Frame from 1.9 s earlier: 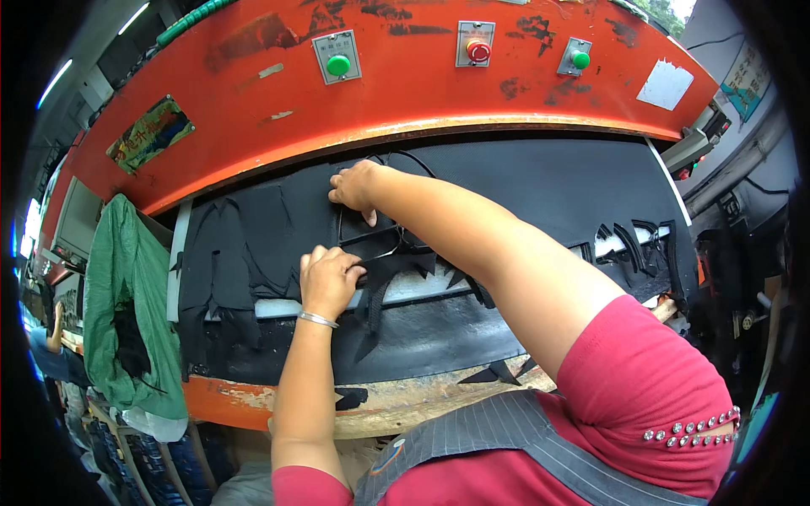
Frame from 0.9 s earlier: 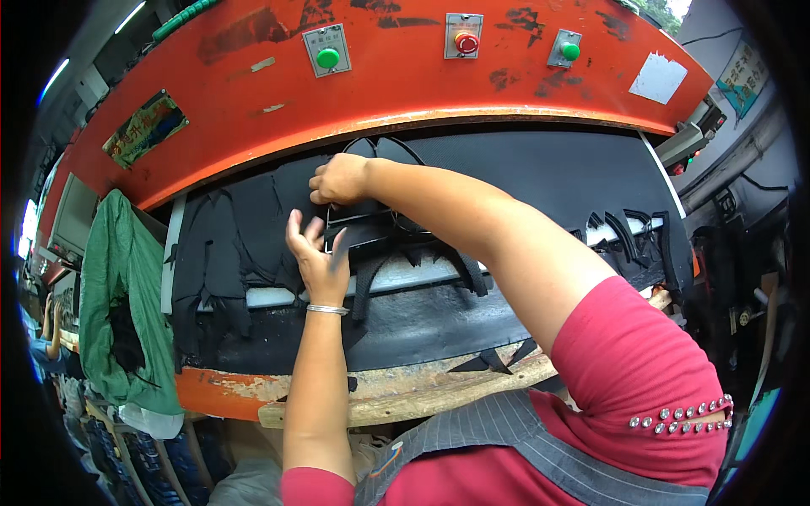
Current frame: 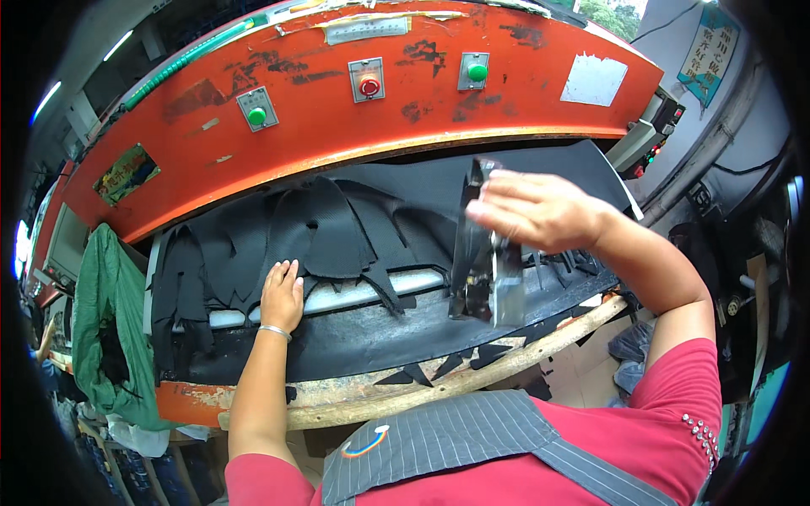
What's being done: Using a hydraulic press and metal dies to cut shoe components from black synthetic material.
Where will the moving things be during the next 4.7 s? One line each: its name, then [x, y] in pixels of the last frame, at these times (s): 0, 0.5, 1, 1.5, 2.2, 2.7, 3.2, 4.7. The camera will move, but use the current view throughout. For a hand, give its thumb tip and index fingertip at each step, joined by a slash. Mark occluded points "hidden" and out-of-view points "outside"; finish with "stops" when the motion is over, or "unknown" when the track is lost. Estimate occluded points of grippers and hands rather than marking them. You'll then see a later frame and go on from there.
large metal cutting die: [487, 247] [419, 276] [365, 247] [464, 75] [492, 186] [492, 186] [502, 201] [416, 204]
black synthetic material sheet: [380, 228] [380, 228] [380, 228] [380, 228] [447, 205] [461, 207] [413, 225] [356, 240]
left hand: [298, 281]/[294, 263] [371, 254]/[385, 230] [283, 299]/[299, 292] [284, 252]/[277, 211] [374, 191]/[358, 172] [346, 170]/[319, 176] [394, 280]/[388, 260] [392, 265]/[389, 253]
right hand: [501, 223]/[470, 208] [412, 245]/[405, 234] [357, 191]/[364, 182] [524, 43]/[532, 60] [539, 161]/[545, 161] [570, 174]/[583, 164] [546, 255]/[538, 210] [452, 251]/[459, 222]

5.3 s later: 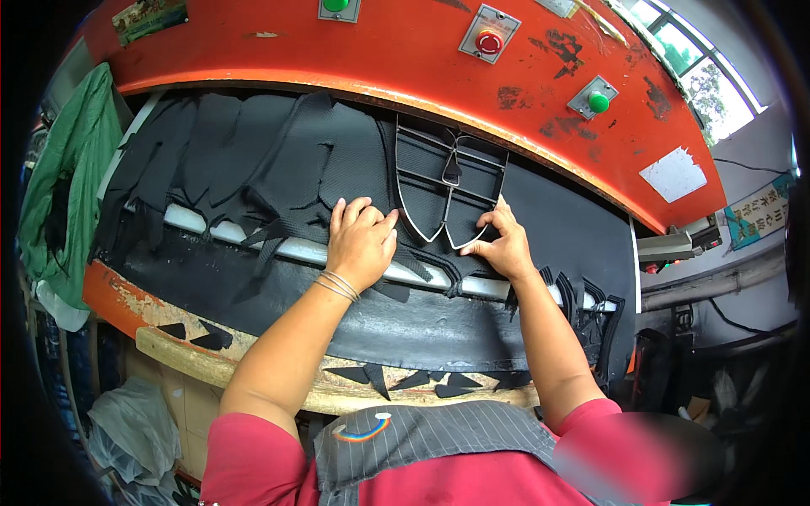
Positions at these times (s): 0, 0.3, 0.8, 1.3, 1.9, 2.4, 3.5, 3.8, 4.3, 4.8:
large metal cutting die: [449, 181] [447, 181] [447, 203] hidden hidden hidden [436, 236] [543, 254] [547, 285] [484, 337]
black synthetic material sheet: [367, 177] [367, 177] [368, 204] [368, 222] stops
sliding press tray with wooden front edge: [354, 326] [354, 326] [352, 326] [354, 232] [341, 243] [369, 237] [341, 362] stops
left hand: [392, 232]/[396, 212] [392, 230]/[396, 210] [395, 234]/[399, 215] [301, 69]/[308, 77] [394, 326]/[393, 309] [383, 293]/[371, 293] [441, 312]/[397, 251] [444, 296]/[410, 263] [503, 366]/[514, 362] [488, 384]/[488, 378]
right hand: [461, 252]/[481, 224] [460, 251]/[483, 223] [460, 256]/[481, 225] [641, 142]/[661, 126] [433, 345]/[446, 306] [431, 330]/[443, 303] [415, 198]/[405, 184] [607, 174]/[612, 154] [592, 268]/[603, 281] [533, 321]/[546, 323]

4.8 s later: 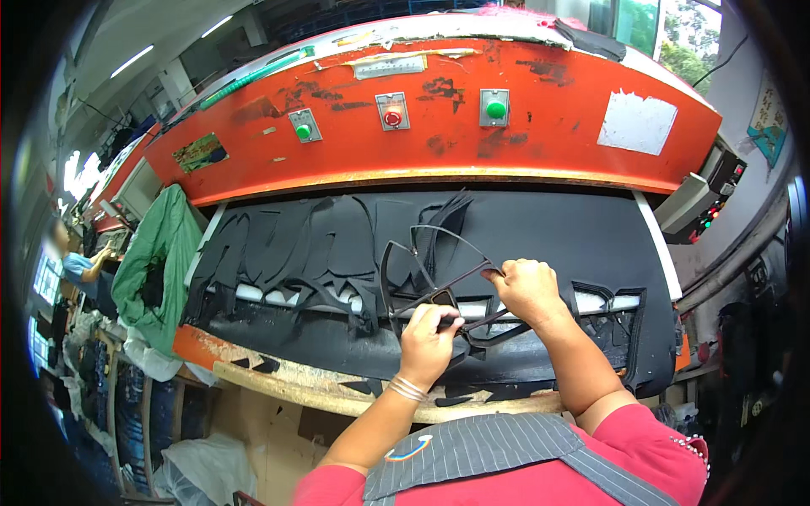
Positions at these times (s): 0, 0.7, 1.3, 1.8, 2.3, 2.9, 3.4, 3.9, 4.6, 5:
large metal cutting die: [445, 288] [526, 236] [506, 236] [515, 244] [507, 237] [509, 250] hidden hidden hidden [555, 371]
sliding press tray with wooden front edge: [399, 361] [399, 361] [399, 361] [399, 361] [399, 361] [399, 361] [399, 361] [385, 307] [378, 350] [377, 412]
left hand: [456, 322]/[450, 314] [427, 236]/[412, 216] [455, 289]/[450, 255] [475, 289]/[461, 262] [462, 283]/[450, 258] [389, 230]/[365, 209] [256, 156]/[219, 155] [474, 403]/[462, 397] [488, 458]/[469, 456] [523, 407]/[517, 407]
right hand: [487, 274]/[510, 278] [553, 228]/[568, 247] [532, 224]/[551, 236] [555, 297]/[567, 249] [545, 290]/[555, 245] [538, 268]/[554, 227] [509, 159]/[516, 156] [543, 397]/[550, 365] [563, 460]/[569, 448] [570, 337]/[541, 320]

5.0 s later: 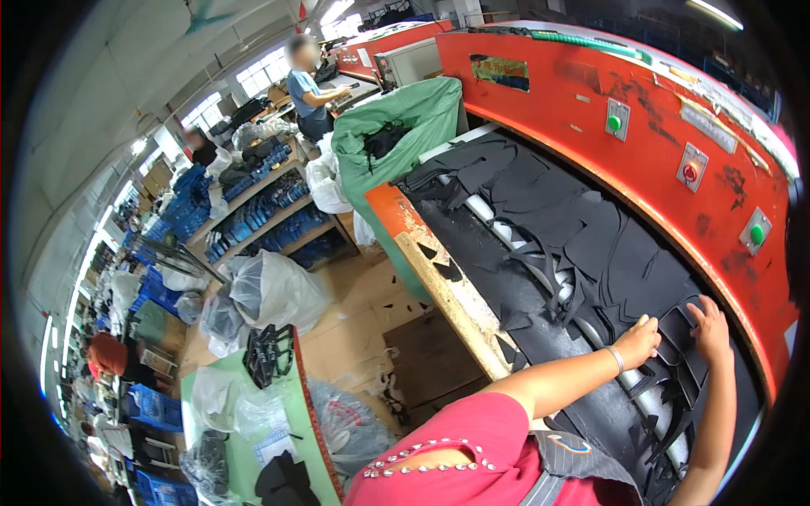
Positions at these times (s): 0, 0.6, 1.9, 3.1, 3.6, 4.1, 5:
large metal cutting die: [677, 348] [714, 299] [737, 363] [746, 373] stops
black synthetic material sheet: [614, 259] [614, 259] [614, 259] [614, 259] [653, 293] [746, 392] [746, 392]
sliding press tray with wooden front edge: [513, 316] [513, 316] [513, 316] [513, 316] [649, 366] [701, 314] [670, 329]
left hand: [652, 353]/[651, 347] [681, 292]/[680, 290] [692, 388]/[702, 366] [691, 392]/[702, 368] [696, 383]/[707, 357] [621, 130]/[602, 118] [658, 395]/[663, 382]
right hand: [694, 339]/[692, 310] [678, 281]/[675, 272] [734, 385]/[727, 396] [698, 413]/[713, 412] [697, 430]/[710, 419] [742, 323]/[755, 311] [653, 423]/[674, 407]

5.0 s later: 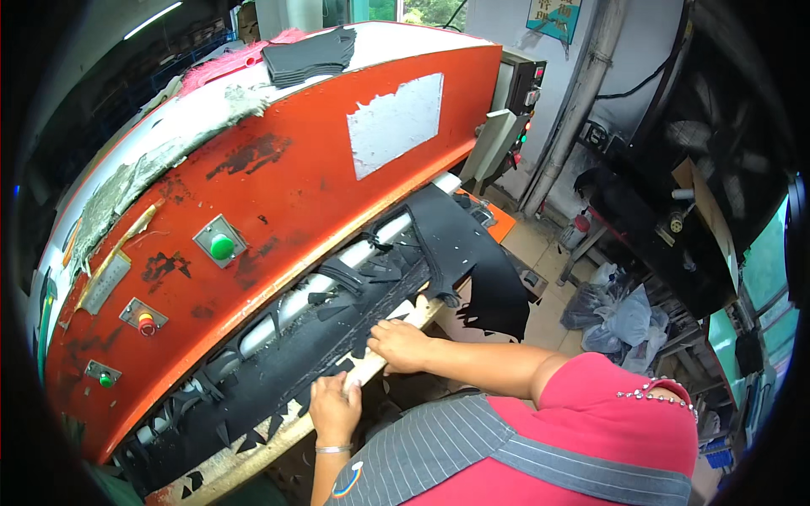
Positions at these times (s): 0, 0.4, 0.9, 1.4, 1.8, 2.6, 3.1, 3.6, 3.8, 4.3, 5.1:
large metal cutting die: [361, 238] [361, 238] [385, 276] [381, 285] [395, 264] [458, 239] [454, 240] [479, 277] [461, 345] [426, 386] [424, 374]
sliding press tray with wooden front edge: [291, 367] [296, 385] [356, 464] stops
left hand: [356, 385]/[343, 375] [363, 386]/[352, 394] [403, 322]/[396, 320] [405, 312]/[403, 312] [415, 314]/[385, 302] [436, 295]/[422, 279] [432, 306]/[423, 286] [433, 360]/[423, 346] [446, 440]/[430, 435] [524, 484]/[513, 486] outside
right hand: [391, 372]/[377, 347] [408, 385]/[395, 368] [363, 290]/[341, 299] [361, 286]/[338, 303] [351, 252]/[347, 253] [470, 219]/[475, 215] [464, 219]/[468, 216] [494, 246]/[505, 248] [474, 298]/[487, 294] [424, 358]/[436, 346] [386, 354]/[397, 338]

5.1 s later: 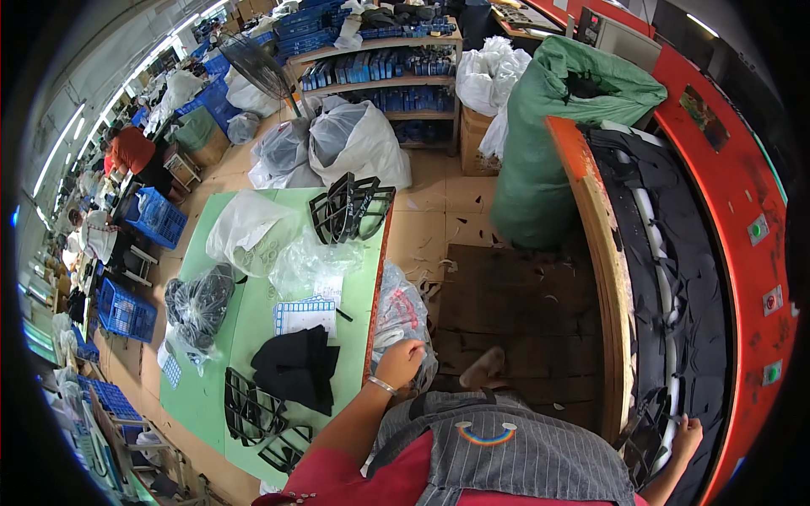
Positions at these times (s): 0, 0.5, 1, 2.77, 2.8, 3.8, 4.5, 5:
large metal cutting die: [648, 430] hidden hidden hidden hidden [637, 364] stops
smaller metal cutting die: [339, 210] [339, 210] [345, 206] [289, 216] [273, 210] [724, 402] [679, 493] [686, 487]
left hand: [420, 350]/[419, 346] [390, 258]/[384, 255] [370, 232]/[358, 236] [322, 221]/[319, 217] [321, 211]/[318, 207] [721, 374]/[726, 378] [661, 472]/[667, 460] [661, 467]/[671, 459]
right hand: [688, 415]/[687, 425] [666, 232]/[671, 238] [611, 215]/[621, 183] [567, 203]/[575, 185] [563, 202]/[572, 182] [656, 429]/[688, 417] [649, 503]/outside [651, 499]/[660, 504]

